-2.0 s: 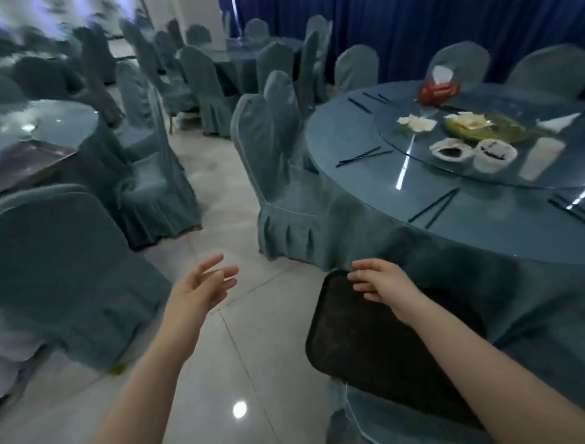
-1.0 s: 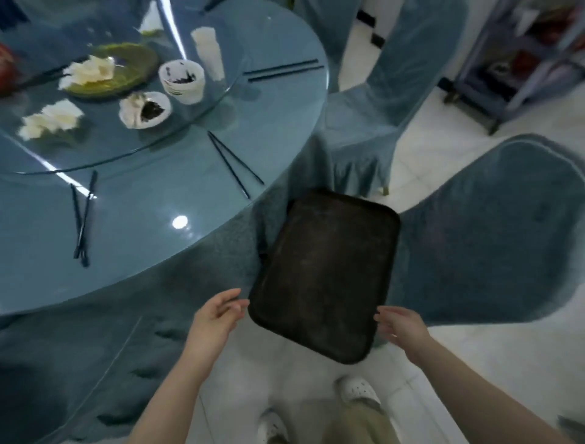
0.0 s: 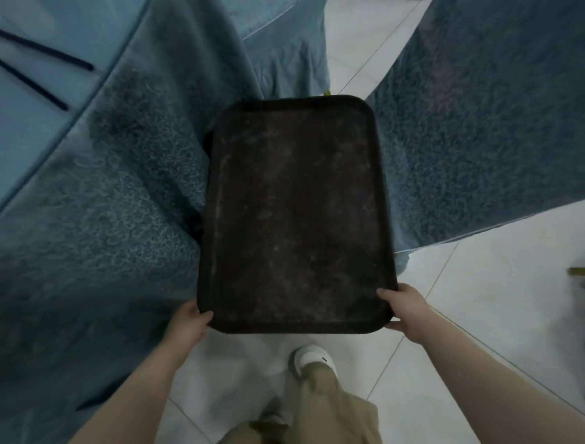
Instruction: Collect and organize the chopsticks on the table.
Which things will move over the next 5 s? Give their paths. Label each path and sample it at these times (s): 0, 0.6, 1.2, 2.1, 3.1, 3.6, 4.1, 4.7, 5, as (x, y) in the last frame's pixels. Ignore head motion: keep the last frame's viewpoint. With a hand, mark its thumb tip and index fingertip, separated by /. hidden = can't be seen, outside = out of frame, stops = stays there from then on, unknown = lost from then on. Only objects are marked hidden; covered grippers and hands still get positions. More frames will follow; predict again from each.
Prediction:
dark brown serving tray: (297, 212) (309, 254) (365, 143) hidden hidden outside outside outside outside
left hand: (210, 317)/(212, 306) (133, 395)/(138, 333) unknown
right hand: (378, 290)/(381, 290) (489, 386)/(484, 341) unknown

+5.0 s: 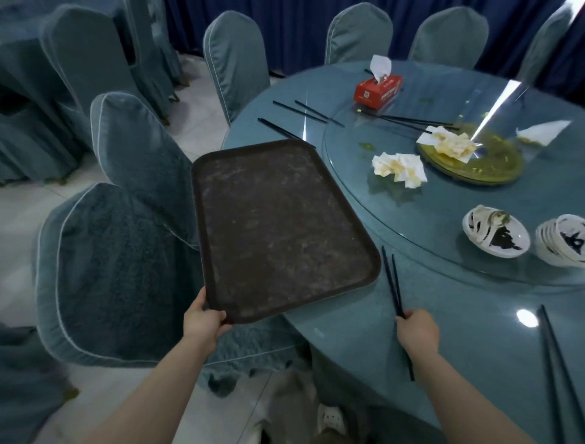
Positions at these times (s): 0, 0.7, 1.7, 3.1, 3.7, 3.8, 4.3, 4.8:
bunch of black chopsticks: (399, 307) (454, 343) (562, 397) hidden hidden hidden hidden hidden
left hand: (221, 316)/(208, 285) (271, 285)/(274, 266) (392, 295)/(398, 285) unknown
right hand: (398, 321)/(398, 325) (461, 378)/(465, 370) (554, 414)/(558, 419) unknown

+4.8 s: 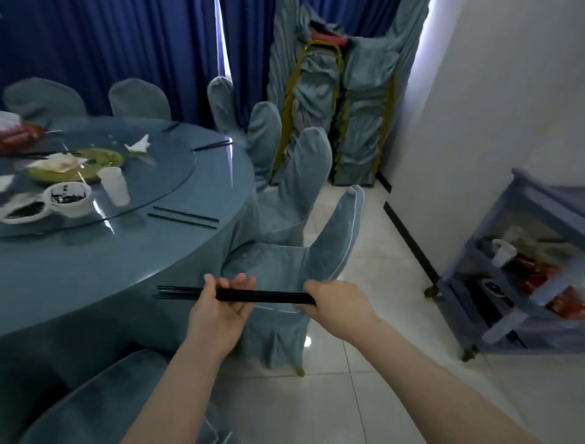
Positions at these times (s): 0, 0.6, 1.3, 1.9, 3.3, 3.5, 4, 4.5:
bunch of black chopsticks: (242, 296) (150, 256) (164, 263) (183, 268) (349, 162) (342, 148) (329, 122) (307, 115)
left hand: (212, 270)/(227, 284) (127, 246)/(146, 239) (143, 263)/(153, 249) (162, 263)/(168, 251) (334, 154)/(345, 155) (330, 141)/(338, 142) (319, 117)/(325, 116) (299, 112)/(304, 108)
right hand: (294, 301)/(311, 298) (223, 236)/(235, 235) (209, 225)/(212, 224) (220, 228)/(225, 229) (383, 146)/(380, 148) (373, 134)/(372, 134) (356, 110)/(355, 111) (316, 101)/(315, 102)

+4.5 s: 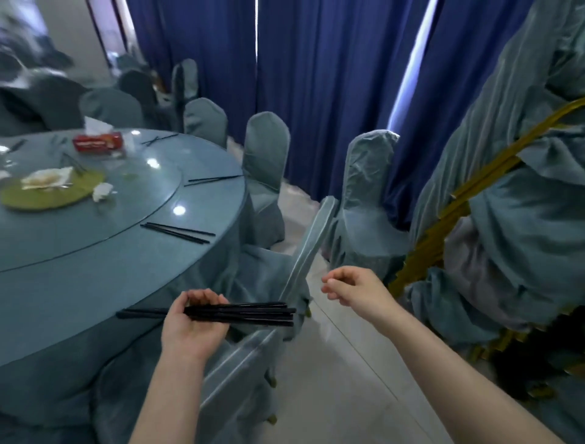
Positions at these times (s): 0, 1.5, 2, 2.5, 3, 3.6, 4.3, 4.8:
bunch of black chopsticks: (208, 313) (171, 266) (182, 285) (208, 266) (246, 231) (268, 174) (252, 186) (260, 183)
pair of black chopsticks: (177, 232) (172, 233) (174, 250) (178, 221) (240, 229) hidden hidden hidden
left hand: (193, 289)/(192, 293) (153, 261)/(145, 255) (158, 283)/(152, 271) (175, 262)/(181, 250) (229, 226)/(239, 212) (251, 170)/(264, 168) (234, 188)/(249, 181) (247, 186)/(258, 178)
right hand: (330, 281)/(324, 282) (196, 240)/(200, 237) (210, 240)/(206, 239) (211, 219)/(222, 221) (268, 211)/(275, 212) (276, 156)/(278, 165) (252, 172)/(248, 173) (236, 179)/(236, 179)

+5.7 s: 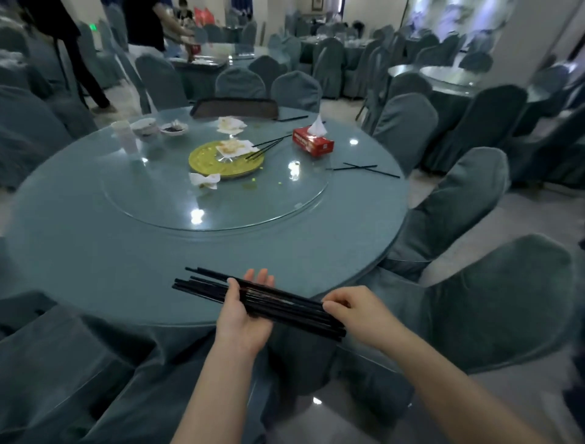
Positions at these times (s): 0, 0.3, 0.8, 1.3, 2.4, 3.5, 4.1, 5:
bunch of black chopsticks: (261, 304) (346, 263) (447, 232) (543, 205) (511, 142) (441, 148) (439, 161) (443, 146)
pair of black chopsticks: (362, 168) (362, 168) (362, 168) (362, 168) (362, 168) (362, 168) (359, 169) (439, 131)
left hand: (235, 275)/(257, 269) (319, 237)/(338, 243) (421, 208)/(440, 216) (528, 189)/(543, 186) (503, 132)/(507, 126) (433, 149)/(440, 138) (437, 159)/(431, 161) (437, 144)/(434, 138)
right hand: (323, 303)/(318, 311) (406, 261)/(393, 268) (532, 215)/(517, 223) outside (550, 121)/(549, 116) (401, 155)/(393, 157) (364, 170)/(355, 168) (433, 130)/(435, 127)

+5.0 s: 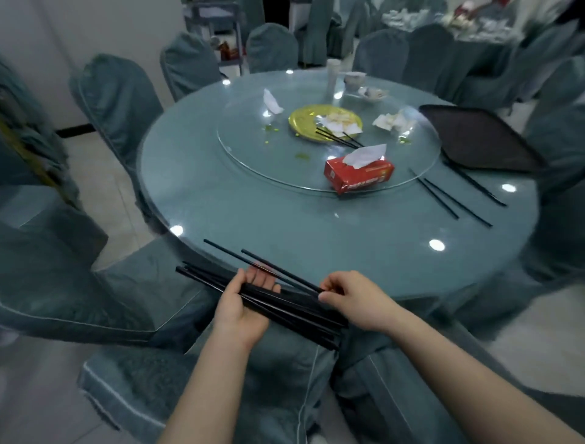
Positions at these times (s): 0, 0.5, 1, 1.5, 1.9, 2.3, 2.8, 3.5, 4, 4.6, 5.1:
bunch of black chopsticks: (261, 303) (390, 360) outside outside outside outside outside (517, 225) (484, 231) (488, 248) (489, 258)
pair of black chopsticks: (279, 273) (440, 343) outside hidden hidden hidden hidden hidden hidden hidden hidden
pair of black chopsticks: (475, 184) (475, 184) (475, 184) (475, 184) (475, 184) (475, 184) (475, 184) (475, 184) (461, 196) (437, 201) (433, 211)
pair of black chopsticks: (448, 198) (448, 198) (448, 198) (448, 198) (448, 198) (448, 198) (448, 198) (448, 198) (448, 198) (435, 195) (433, 212)
left hand: (248, 268)/(263, 262) (378, 314)/(396, 314) outside outside outside outside outside (499, 220)/(512, 209) (467, 227)/(476, 219) (467, 244)/(477, 234) (468, 254)/(477, 245)
right hand: (315, 294)/(323, 297) (493, 396)/(467, 382) outside outside outside outside outside (500, 184)/(510, 183) (469, 199)/(473, 199) (450, 205)/(443, 199) (453, 212)/(449, 210)

